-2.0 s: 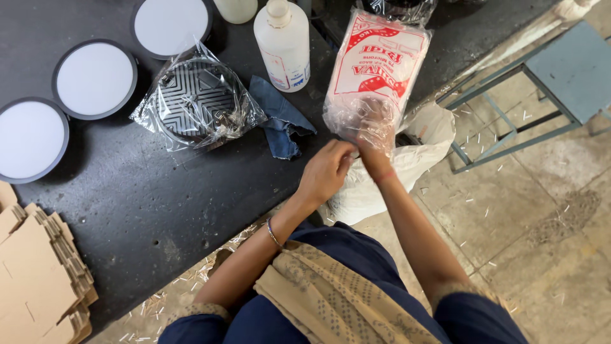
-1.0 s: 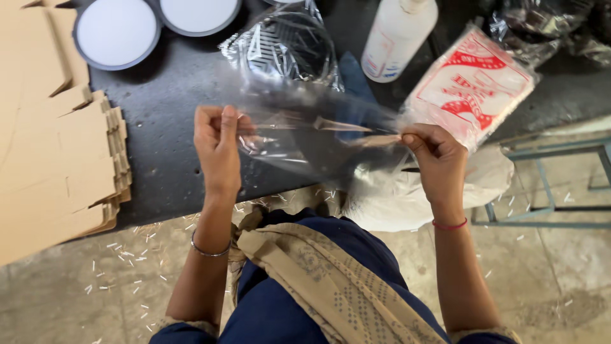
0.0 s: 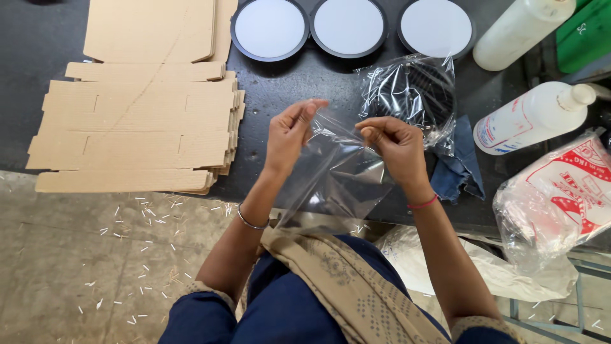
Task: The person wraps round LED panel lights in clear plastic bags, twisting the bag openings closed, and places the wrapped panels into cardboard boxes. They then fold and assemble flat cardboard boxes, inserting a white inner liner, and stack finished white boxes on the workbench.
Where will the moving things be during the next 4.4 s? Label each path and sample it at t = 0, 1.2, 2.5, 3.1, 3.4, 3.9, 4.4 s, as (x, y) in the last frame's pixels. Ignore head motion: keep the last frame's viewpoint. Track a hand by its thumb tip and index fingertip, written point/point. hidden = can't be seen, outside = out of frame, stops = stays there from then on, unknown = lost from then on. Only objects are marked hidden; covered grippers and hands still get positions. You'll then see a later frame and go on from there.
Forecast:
round LED panel light: (270, 27) (270, 27) (301, 69) (291, 135) (296, 134) (314, 111) (321, 115)
clear plastic bag: (334, 177) (177, 87) (186, 80) (236, 65) (271, 46) (311, 83) (310, 106)
left hand: (311, 108)/(321, 116) (202, 42)/outside (219, 61)/(223, 45) (310, 86)/(306, 88) (320, 106)/(327, 99) (255, 96)/(255, 90) (337, 169)/(337, 156)
right hand: (363, 130)/(360, 127) (198, 108)/(199, 110) (350, 47)/(341, 54) (331, 109)/(327, 88) (337, 110)/(329, 92) (361, 105)/(354, 87) (368, 108)/(371, 101)

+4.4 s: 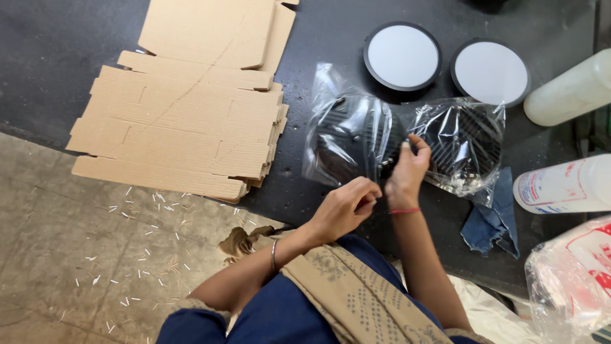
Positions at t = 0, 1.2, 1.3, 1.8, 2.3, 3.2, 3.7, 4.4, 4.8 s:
round LED panel light: (358, 140) (362, 157) (362, 156) (359, 160) (359, 154) (359, 168) (367, 202) (378, 207) (371, 211)
clear plastic bag: (351, 132) (363, 152) (362, 157) (362, 171) (356, 165) (366, 153) (371, 187) (382, 198) (377, 205)
left hand: (374, 203)/(377, 192) (442, 195)/(445, 189) (447, 201)/(449, 198) (348, 210)/(349, 216) (320, 197)/(333, 156) (352, 138)/(354, 122) (366, 146)/(369, 144) (380, 157)/(379, 146) (411, 184)/(409, 168)
right hand: (407, 141)/(410, 134) (397, 175)/(407, 154) (395, 173)/(404, 154) (395, 181)/(393, 166) (390, 183)/(392, 168) (480, 151)/(465, 145) (389, 164)/(376, 159) (380, 171)/(373, 168) (380, 182)/(378, 174)

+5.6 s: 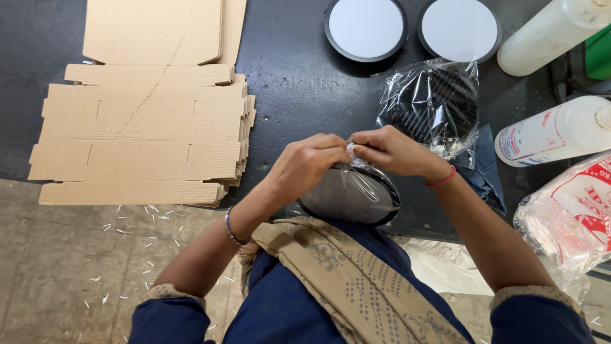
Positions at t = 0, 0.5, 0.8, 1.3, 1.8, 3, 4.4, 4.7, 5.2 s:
round LED panel light: (349, 191) (351, 187) (341, 171) (335, 114) stops
clear plastic bag: (349, 186) (351, 187) (342, 177) (333, 120) stops
clear plastic bag: hidden hidden hidden hidden hidden hidden (517, 257) (537, 320) (505, 297)
red-printed packet of plastic bags: (571, 210) (571, 210) (571, 210) (571, 210) (574, 205) (583, 198) (570, 198) (576, 197) outside
left hand: (337, 158)/(348, 154) (339, 162)/(335, 149) (331, 131)/(329, 130) (334, 76)/(330, 55) (474, 260)/(489, 254) (492, 222)/(488, 223) (509, 237)/(526, 226) (525, 240)/(538, 234) (529, 254)/(522, 241)
right hand: (353, 150)/(348, 150) (351, 170)/(344, 145) (355, 127)/(358, 110) (458, 230)/(460, 217) (541, 211)/(556, 202) (542, 211)/(549, 212) (520, 284)/(515, 284) outside (564, 227)/(563, 229)

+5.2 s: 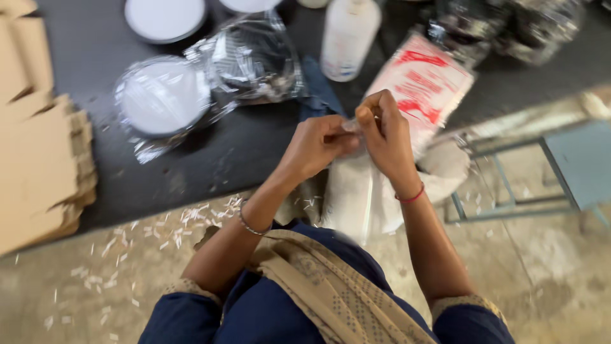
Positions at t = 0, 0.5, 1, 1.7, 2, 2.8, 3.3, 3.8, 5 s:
clear plastic bag: (355, 186) (284, 194) (311, 172) (352, 143) (358, 130) (332, 144) (262, 146) (204, 174) (103, 155)
red-printed packet of plastic bags: (420, 88) (420, 88) (420, 88) (434, 86) (435, 89) (417, 100) stops
clear plastic bag: hidden hidden (374, 182) (370, 164) (387, 132) (373, 76) stops
left hand: (356, 142)/(352, 135) (278, 153)/(260, 168) (308, 120)/(309, 125) (401, 98)/(400, 108) (406, 85)/(402, 98) (358, 99)/(361, 105) (189, 112)/(208, 104) (109, 171)/(86, 164) (28, 105)/(32, 104)
right hand: (359, 105)/(365, 108) (324, 165)/(319, 160) (406, 186)/(405, 184) (384, 176)/(382, 154) (387, 101)/(392, 91) (360, 115)/(362, 96) (291, 156)/(291, 131) (210, 131)/(213, 127) (117, 89)/(126, 92)

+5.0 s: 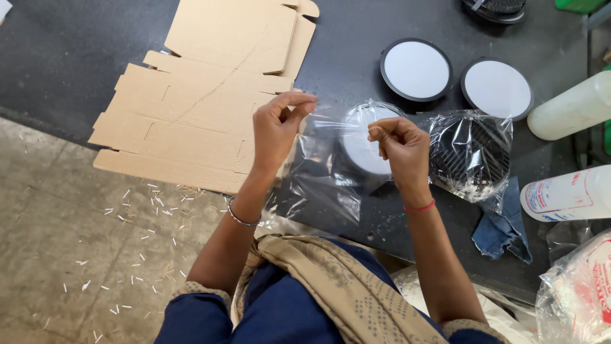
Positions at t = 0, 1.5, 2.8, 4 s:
round LED panel light: (416, 70) (416, 70) (416, 69) (368, 148)
clear plastic bag: (325, 167) (338, 169) (274, 110) (351, 61)
left hand: (312, 105)/(311, 104) (339, 115)/(326, 123) (293, 65)/(297, 69) (364, 111)/(378, 93)
right hand: (374, 128)/(373, 131) (405, 95)/(396, 109) (415, 103)/(413, 93) (407, 116)/(398, 104)

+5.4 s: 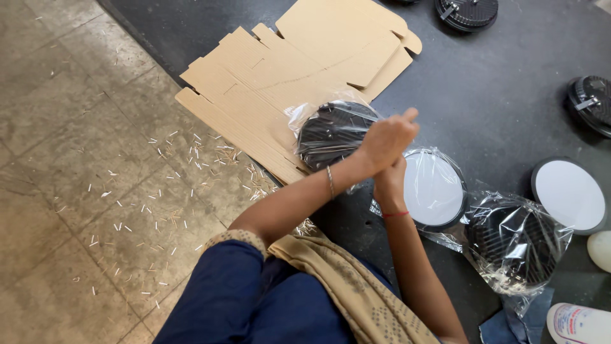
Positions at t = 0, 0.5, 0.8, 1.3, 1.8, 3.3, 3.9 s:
round LED panel light: (339, 139) (332, 133) (335, 134) (377, 161) (429, 277) (459, 297) (452, 298)
clear plastic bag: (334, 132) (327, 132) (333, 137) (403, 146) (458, 276) (490, 307) (458, 295)
left hand: (403, 133)/(402, 136) (388, 182)/(385, 152) (333, 183)/(353, 138) (378, 147)/(383, 124) (451, 257)/(457, 244) outside/(522, 307) (485, 276)/(473, 260)
right hand: (380, 147)/(380, 139) (375, 135)/(381, 136) (373, 136)/(374, 140) (497, 175)/(502, 157) (554, 280)/(545, 272) (483, 276)/(481, 262) (481, 274)/(481, 267)

